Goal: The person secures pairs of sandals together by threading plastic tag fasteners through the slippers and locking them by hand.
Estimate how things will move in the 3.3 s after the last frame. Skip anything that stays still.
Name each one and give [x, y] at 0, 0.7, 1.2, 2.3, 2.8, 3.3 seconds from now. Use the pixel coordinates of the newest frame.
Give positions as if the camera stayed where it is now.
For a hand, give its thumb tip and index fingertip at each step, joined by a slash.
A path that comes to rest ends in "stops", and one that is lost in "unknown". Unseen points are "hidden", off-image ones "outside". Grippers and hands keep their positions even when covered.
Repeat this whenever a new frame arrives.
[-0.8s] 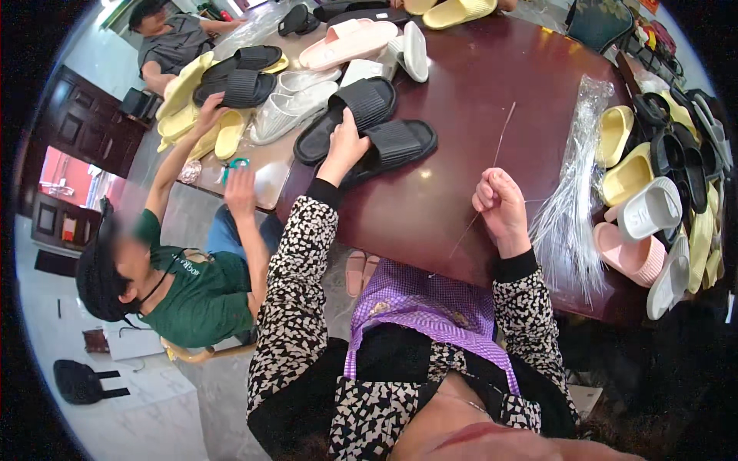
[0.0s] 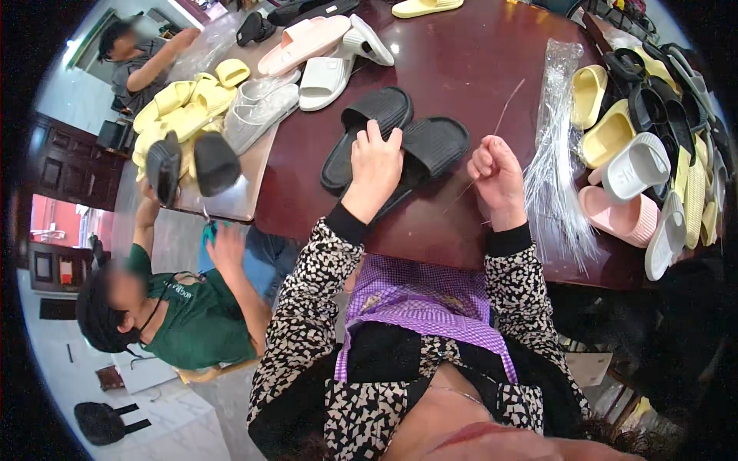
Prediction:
black slide sandal: [362, 134] [337, 122] [424, 159] [426, 149] stops
black slide sandal: [420, 159] [379, 142] [477, 170] stops
thin plastic tag fastener: [487, 156] [477, 162] [476, 150] [499, 180] [486, 208] [483, 158]
left hand: [389, 142]/[395, 125] [314, 115]/[312, 114] [412, 143]/[408, 127] [451, 231]/[454, 227] [439, 229]/[444, 225] [443, 163]/[445, 160]
right hand: [495, 140]/[484, 141] [486, 143]/[476, 146] [488, 142]/[477, 143] [499, 188]/[497, 196] [486, 220]/[489, 227] [485, 169]/[494, 175]

